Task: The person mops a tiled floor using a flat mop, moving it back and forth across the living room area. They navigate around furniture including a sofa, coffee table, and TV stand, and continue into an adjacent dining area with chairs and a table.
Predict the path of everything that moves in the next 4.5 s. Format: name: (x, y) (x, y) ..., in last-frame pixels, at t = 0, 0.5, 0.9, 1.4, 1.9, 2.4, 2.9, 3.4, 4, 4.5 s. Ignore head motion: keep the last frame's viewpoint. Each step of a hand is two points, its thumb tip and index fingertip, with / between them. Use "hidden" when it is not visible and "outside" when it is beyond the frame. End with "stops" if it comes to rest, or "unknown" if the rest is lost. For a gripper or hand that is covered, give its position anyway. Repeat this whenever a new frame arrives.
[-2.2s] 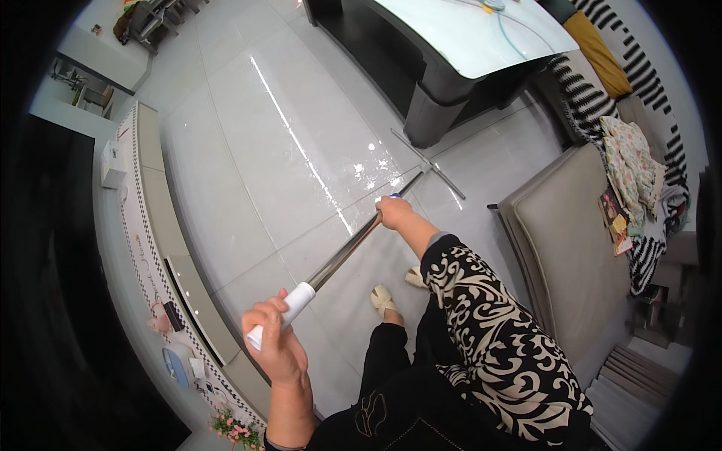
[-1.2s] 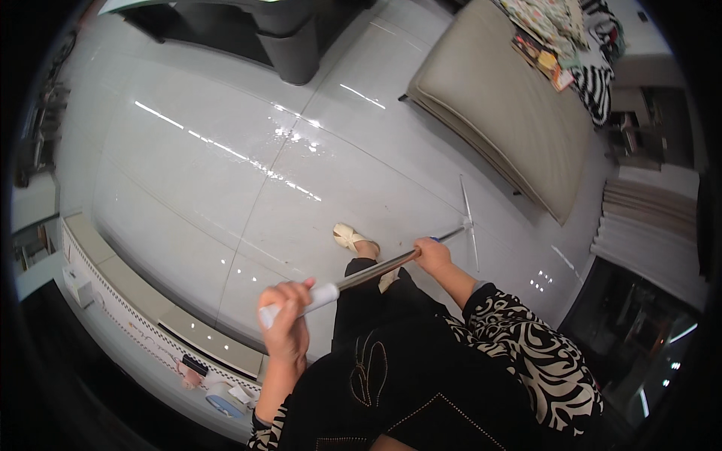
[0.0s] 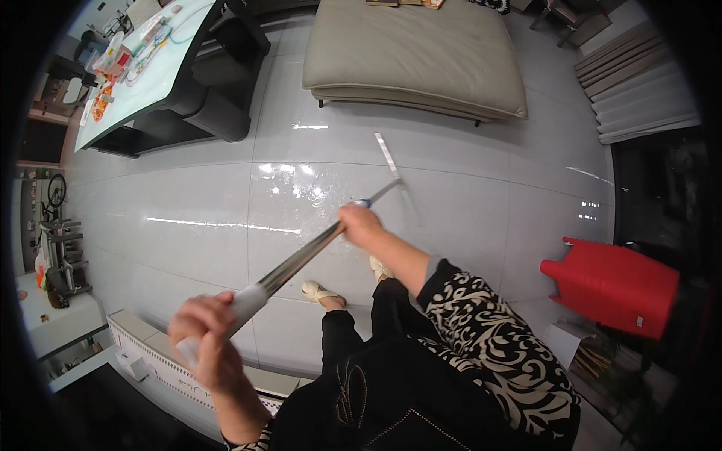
long-handled floor squeegee mop: (322, 241) (300, 251) (179, 261) (146, 261) (160, 223) (172, 160) (199, 207) (280, 274) (300, 286) (366, 270)
left hand: (219, 329)/(214, 334) (218, 291)/(210, 297) (102, 294)/(100, 301) (85, 312)/(83, 319) (86, 253)/(85, 264) (105, 280)/(105, 280) (225, 273)/(227, 262) (323, 316)/(321, 313) (367, 285)/(361, 284) (403, 265)/(398, 261)
right hand: (346, 225)/(344, 220) (341, 236)/(342, 231) (224, 248)/(226, 243) (186, 244)/(185, 239) (204, 220)/(207, 218) (156, 190)/(160, 189) (177, 268)/(185, 268) unknown

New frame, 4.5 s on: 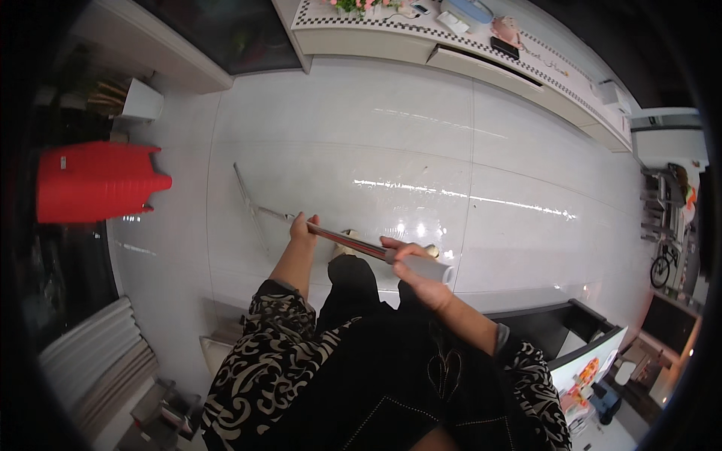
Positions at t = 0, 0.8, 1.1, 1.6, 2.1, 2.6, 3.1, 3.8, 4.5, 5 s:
long-handled floor squeegee mop: (333, 236) (497, 256) (502, 270) (397, 307) (518, 298) (538, 253) (407, 152) (501, 139) (491, 123) (556, 154)
left hand: (301, 214)/(306, 216) (476, 231)/(476, 230) (488, 237)/(486, 239) (366, 278)/(366, 280) (502, 278)/(501, 278) (516, 224)/(513, 224) (381, 146)/(381, 147) (477, 137)/(477, 140) (458, 113)/(458, 114) (544, 150)/(543, 151)
right hand: (393, 268)/(396, 264) (558, 320)/(559, 312) (561, 352)/(562, 345) (466, 346)/(464, 335) (580, 352)/(579, 347) (604, 322)/(601, 314) (491, 173)/(485, 167) (591, 168)/(584, 172) (549, 152)/(546, 152) (610, 212)/(608, 212)

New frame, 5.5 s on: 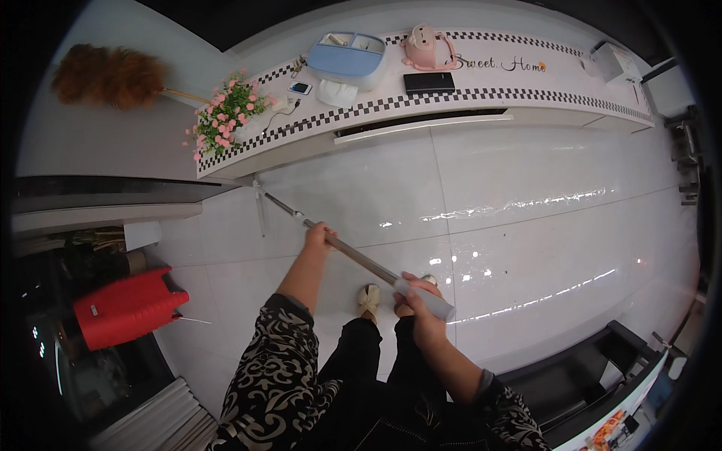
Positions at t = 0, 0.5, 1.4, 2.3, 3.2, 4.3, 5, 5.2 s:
long-handled floor squeegee mop: (344, 248) (426, 241) (454, 346) (513, 378) (506, 422) (519, 367) (597, 319) (550, 276)
left hand: (326, 224)/(325, 227) (413, 221)/(413, 222) (447, 287)/(447, 289) (506, 328)/(504, 328) (486, 378)/(485, 374) (493, 314)/(495, 313) (569, 281)/(567, 282) (504, 236)/(504, 236)
right hand: (412, 293)/(410, 283) (517, 299)/(515, 293) outside/(492, 446) outside outside (549, 432)/(556, 426) (627, 397)/(628, 392) (613, 338)/(616, 330)

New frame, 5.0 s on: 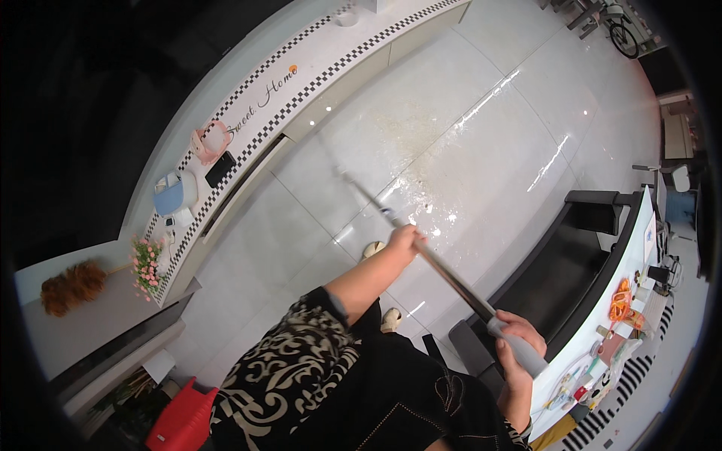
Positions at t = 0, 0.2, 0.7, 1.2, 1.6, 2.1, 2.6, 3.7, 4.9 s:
long-handled floor squeegee mop: (431, 258) (363, 248) (416, 174) (405, 226) (450, 217) (487, 298) (399, 450) (497, 247) (500, 154)
left hand: (414, 226)/(413, 228) (342, 226)/(342, 226) (398, 155)/(395, 155) (378, 201)/(376, 203) (426, 193)/(423, 192) (478, 261)/(473, 273) outside (540, 265)/(549, 246) (512, 152)/(527, 124)
right hand: (493, 339)/(498, 331) (423, 283)/(422, 274) (472, 222)/(475, 214) (476, 269)/(477, 260) (508, 281)/(512, 273) (504, 333)/(503, 333) (409, 393)/(411, 405) (468, 233)/(469, 236) (476, 149)/(476, 154)

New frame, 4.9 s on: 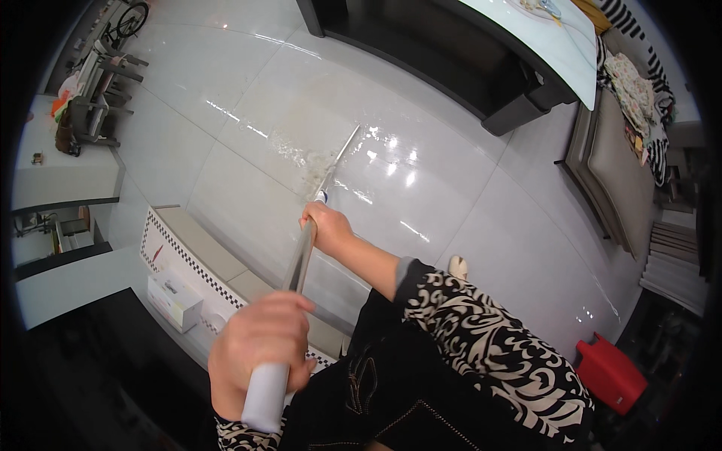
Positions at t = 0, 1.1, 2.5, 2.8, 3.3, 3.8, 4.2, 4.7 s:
long-handled floor squeegee mop: (305, 246) (350, 83) (358, 38) (364, 42) (330, 54) (345, 91) (354, 94) (270, 80)
left hand: (318, 362)/(286, 364) (306, 35)/(286, 44) (306, 12)/(290, 19) (313, 15)/(299, 22) (292, 43)/(283, 47) (263, 60)/(247, 76) (299, 65)/(288, 71) (205, 85)/(199, 95)
right hand: (305, 223)/(310, 220) (365, 113)/(366, 110) (380, 63)/(380, 60) (398, 64)/(398, 60) (355, 65)/(355, 64) (383, 116)/(386, 115) (383, 112)/(387, 114) (296, 89)/(299, 88)

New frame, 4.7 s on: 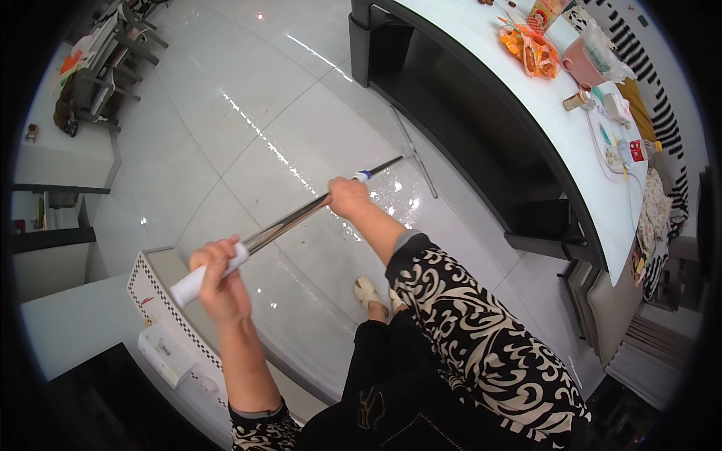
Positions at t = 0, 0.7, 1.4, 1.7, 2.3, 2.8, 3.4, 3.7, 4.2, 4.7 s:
long-handled floor squeegee mop: (307, 211) (375, 292) (256, 279) (355, 263) (316, 145) (255, 141) (224, 119) (271, 152) (267, 214) (279, 152)
left hand: (221, 257)/(213, 269) (326, 346)/(308, 351) (157, 425)/(138, 413) (279, 303)/(259, 312) (232, 138)/(220, 152) (111, 150)/(103, 177) (110, 95)/(92, 124) (111, 157)/(98, 186) (162, 234)/(140, 253) (171, 188)/(156, 207)
right hand: (333, 199)/(335, 195) (396, 274)/(401, 268) (303, 246)/(299, 241) (385, 252)/(392, 247) (347, 157)/(351, 154) (290, 162)/(293, 158) (250, 151)/(253, 149) (315, 174)/(315, 169) (299, 215)/(301, 210) (316, 153)/(316, 151)

